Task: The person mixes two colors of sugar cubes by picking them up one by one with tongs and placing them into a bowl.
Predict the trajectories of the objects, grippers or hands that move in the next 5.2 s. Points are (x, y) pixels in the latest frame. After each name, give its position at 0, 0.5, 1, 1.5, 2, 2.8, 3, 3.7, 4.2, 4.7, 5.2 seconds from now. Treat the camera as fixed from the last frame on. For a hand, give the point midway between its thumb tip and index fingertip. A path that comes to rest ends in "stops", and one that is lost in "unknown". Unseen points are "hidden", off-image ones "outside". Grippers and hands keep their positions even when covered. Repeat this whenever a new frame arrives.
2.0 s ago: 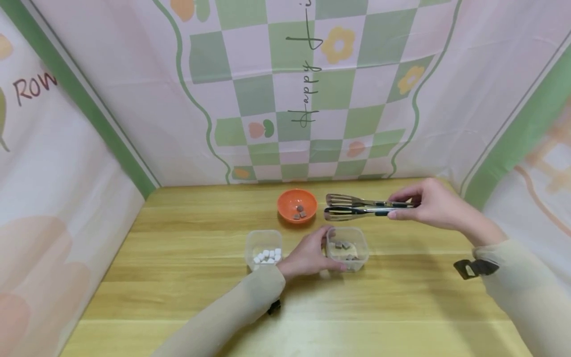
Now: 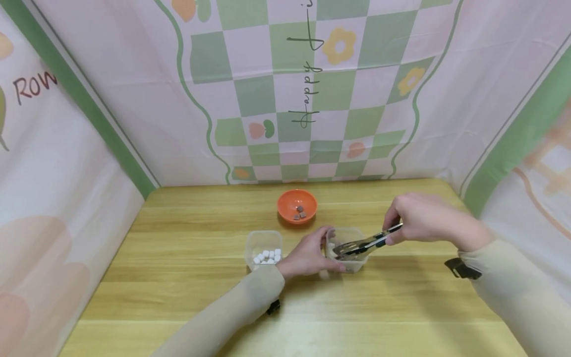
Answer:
metal whisk-style tongs: (368, 243) (362, 246) (366, 239) (373, 234) (379, 223) (356, 200) (345, 198) (321, 197) (316, 197) (319, 197) (350, 201)
brown sugar cube: hidden hidden (338, 248) (340, 243) (343, 231) (322, 206) (313, 204) (296, 202) (293, 202) hidden hidden
right hand: (395, 241) (391, 243) (396, 235) (406, 231) (414, 222) (387, 199) (376, 198) (351, 196) (345, 196) (349, 197) (378, 202)

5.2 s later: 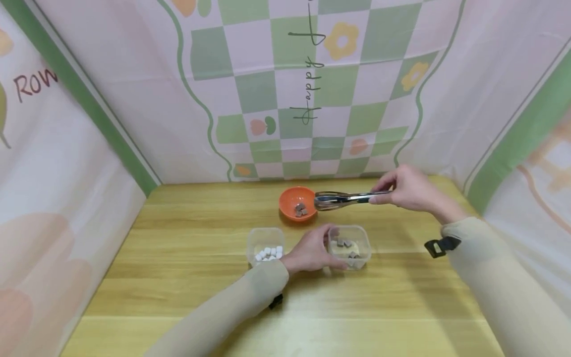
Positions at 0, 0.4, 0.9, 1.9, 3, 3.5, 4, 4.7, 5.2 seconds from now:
metal whisk-style tongs: (352, 198) (373, 211) (375, 227) (367, 238) (364, 237) (364, 237) (363, 237) (370, 232) (376, 226)
right hand: (380, 199) (401, 211) (406, 226) (396, 236) (393, 234) (394, 233) (392, 235) (403, 229) (412, 223)

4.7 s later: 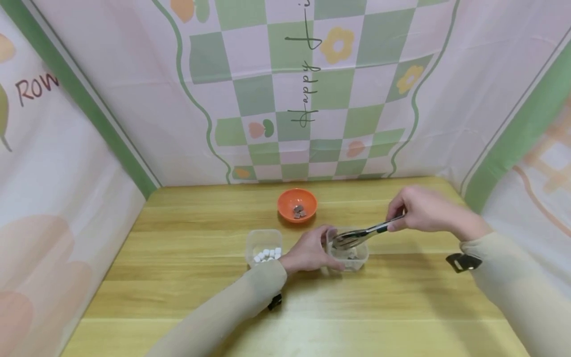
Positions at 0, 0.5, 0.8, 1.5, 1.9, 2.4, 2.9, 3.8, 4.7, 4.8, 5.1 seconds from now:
metal whisk-style tongs: (368, 233) (373, 227) (375, 216) (355, 197) (339, 193) (323, 194) (321, 195) (361, 198) (378, 223) (378, 224) (377, 228)
brown sugar cube: (339, 243) (341, 235) (340, 224) (321, 202) (309, 198) (299, 199) hidden hidden hidden hidden hidden
right hand: (399, 229) (409, 223) (410, 215) (387, 197) (370, 193) (356, 194) (352, 194) (393, 200) (412, 223) (412, 224) (410, 228)

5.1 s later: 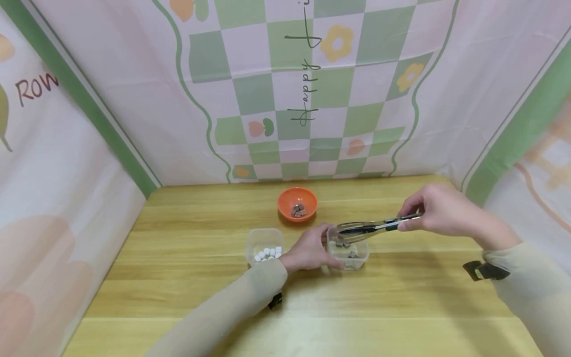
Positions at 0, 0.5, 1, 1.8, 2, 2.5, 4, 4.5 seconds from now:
metal whisk-style tongs: (377, 227) (373, 229) (366, 232) (362, 236) (361, 236) (368, 232) (354, 196) (327, 195)
brown sugar cube: hidden hidden hidden hidden hidden (340, 242) (321, 203) (301, 202)
right hand: (410, 227) (402, 228) (395, 233) (389, 235) (389, 234) (398, 231) (385, 196) (359, 194)

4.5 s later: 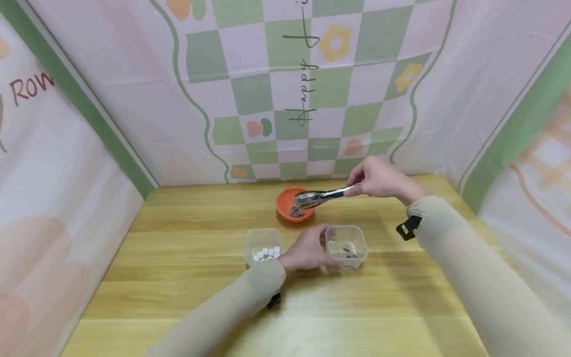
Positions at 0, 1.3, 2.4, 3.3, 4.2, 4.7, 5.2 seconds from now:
metal whisk-style tongs: (326, 195) (342, 193) (368, 225) (359, 227) (359, 229) (368, 222) (373, 210)
brown sugar cube: hidden hidden hidden hidden (341, 244) (343, 234) (341, 219)
right hand: (357, 194) (372, 192) (401, 216) (389, 216) (387, 219) (404, 216) (409, 207)

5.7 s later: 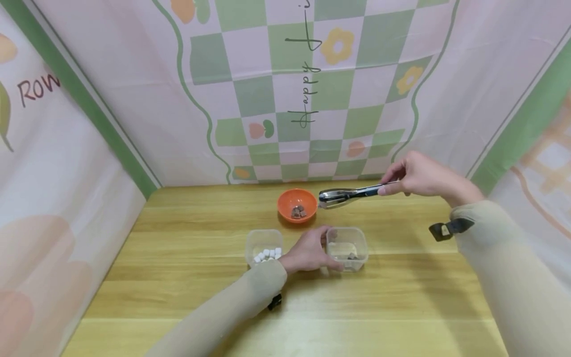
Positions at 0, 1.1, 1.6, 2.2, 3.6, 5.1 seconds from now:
metal whisk-style tongs: (356, 193) (320, 196) (335, 198) (367, 211) (360, 234) (370, 229)
brown sugar cube: (324, 201) (296, 202) hidden hidden hidden hidden
brown sugar cube: hidden hidden hidden hidden (350, 256) (346, 243)
right hand: (391, 192) (351, 195) (366, 198) (401, 209) (388, 219) (406, 221)

